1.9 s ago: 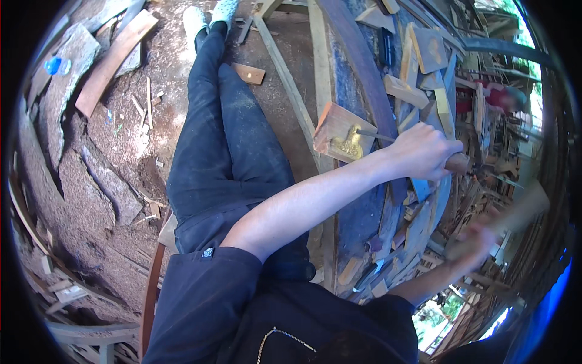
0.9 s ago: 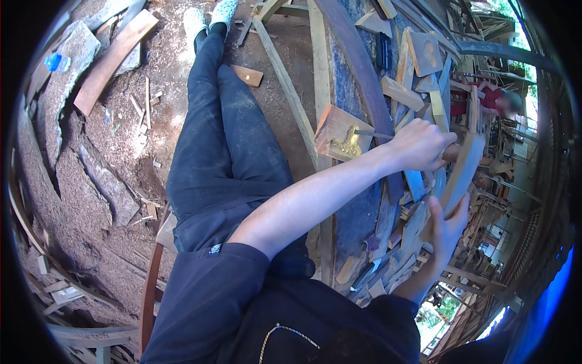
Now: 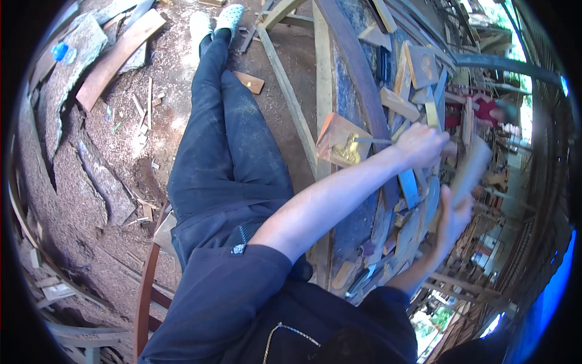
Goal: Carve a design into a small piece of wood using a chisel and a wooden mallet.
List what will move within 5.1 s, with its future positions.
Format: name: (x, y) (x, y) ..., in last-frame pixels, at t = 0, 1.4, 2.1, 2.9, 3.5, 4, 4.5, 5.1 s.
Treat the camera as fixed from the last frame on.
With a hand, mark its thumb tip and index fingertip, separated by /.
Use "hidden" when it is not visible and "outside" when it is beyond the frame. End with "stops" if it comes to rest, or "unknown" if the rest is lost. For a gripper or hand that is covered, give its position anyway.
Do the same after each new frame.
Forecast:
wooden-handled chisel: (407, 144) (400, 166) (400, 167) (402, 160) (397, 166) stops
wooden stick mallet: (460, 187) (441, 220) (485, 236) (439, 214) (447, 235) (475, 250) (475, 245) (437, 213)
left hand: (436, 153)/(437, 140) (425, 192)/(429, 178) (425, 195)/(427, 183) (427, 184)/(431, 172) (419, 193)/(425, 181) (423, 198)/(429, 185) (423, 200)/(428, 188) (424, 191)/(431, 180)
right hand: (456, 195)/(461, 194) (433, 218)/(438, 207) (481, 245)/(487, 220) (439, 219)/(444, 213) (445, 235)/(445, 225) (472, 248)/(473, 234) (475, 243)/(476, 231) (451, 230)/(448, 219)

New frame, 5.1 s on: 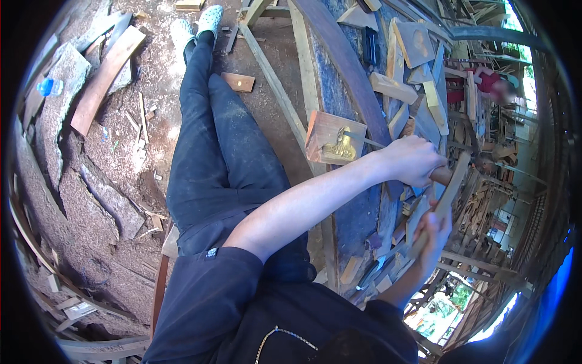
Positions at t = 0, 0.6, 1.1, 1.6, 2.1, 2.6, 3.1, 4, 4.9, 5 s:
wooden-handled chisel: (397, 154) (389, 150) (319, 90) (321, 94) (384, 133) (399, 137) (412, 133) (413, 117) (408, 159) (406, 159)
wooden stick mallet: (442, 205) (461, 247) (391, 178) (361, 175) (365, 169) (362, 170) (361, 169) (361, 168) (356, 195) (358, 196)
left hand: (428, 182)/(434, 168) (419, 177)/(421, 163) (361, 70)/(350, 85) (341, 67)/(331, 84) (407, 117)/(392, 114) (419, 135)/(407, 131) (433, 138)/(428, 133) (447, 116)/(434, 113) (434, 185)/(439, 168) (434, 187)/(441, 170)
right hand: (458, 224)/(455, 210) (462, 251)/(460, 230) (380, 187)/(379, 168) (351, 182)/(350, 172) (353, 178)/(356, 163) (353, 176)/(351, 170) (354, 176)/(350, 169) (353, 173)/(350, 160) (371, 182)/(362, 163) (373, 182)/(364, 162)

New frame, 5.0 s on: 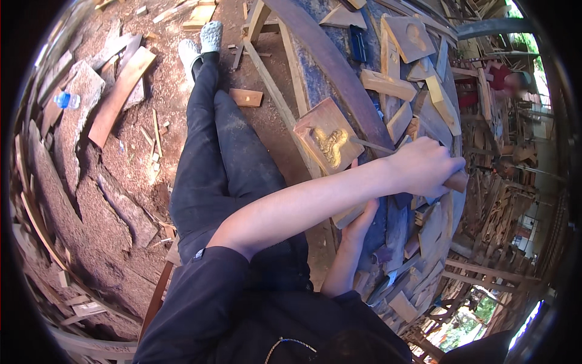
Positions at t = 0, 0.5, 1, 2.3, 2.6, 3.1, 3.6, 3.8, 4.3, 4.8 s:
wooden-handled chisel: (407, 159) (410, 160) (407, 160) (408, 159) (407, 161) (406, 159) (405, 160) (404, 156) (406, 146) (406, 143)
wooden stick mallet: (358, 204) (359, 206) (359, 206) (378, 200) (470, 280) (486, 252) (475, 231) (445, 218) (490, 217) (498, 272)
left hand: (442, 188)/(448, 169) (441, 189)/(452, 166) (438, 193)/(443, 179) (440, 194)/(444, 181) (438, 196)/(446, 180) (436, 190)/(446, 176) (434, 191)/(443, 175) (436, 189)/(444, 173) (442, 174)/(444, 154) (443, 169)/(445, 152)
right hand: (373, 188)/(364, 168) (374, 189)/(367, 171) (376, 191)/(369, 174) (398, 193)/(389, 176) (473, 267)/(474, 236) (465, 257)/(474, 230) (476, 239)/(471, 222) (463, 235)/(458, 217) (489, 242)/(491, 208) (511, 277)/(521, 241)

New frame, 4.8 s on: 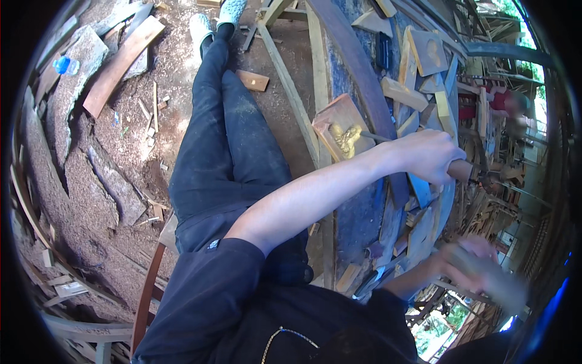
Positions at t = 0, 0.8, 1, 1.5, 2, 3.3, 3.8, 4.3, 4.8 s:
wooden-handled chisel: (416, 152) (417, 147) (417, 148) (416, 145) (416, 146) (412, 141) (409, 163) (389, 193) (406, 184)
wooden stick mallet: (482, 276) (489, 279) (504, 242) (488, 280) (503, 243) (501, 202) (465, 210) (382, 174) (373, 180)
left hand: (445, 180)/(449, 166) (448, 173)/(449, 161) (448, 174)/(449, 162) (450, 168)/(451, 156) (450, 171)/(452, 158) (447, 163)/(447, 151) (434, 197)/(443, 183) (394, 224)/(413, 216) (409, 210)/(428, 197)
right hand: (494, 281)/(504, 252) (493, 279)/(509, 245) (488, 253)/(498, 224) (497, 267)/(505, 241) (479, 245)/(487, 220) (495, 212)/(489, 186) (462, 221)/(456, 196) (396, 196)/(393, 177) (390, 191)/(386, 171)

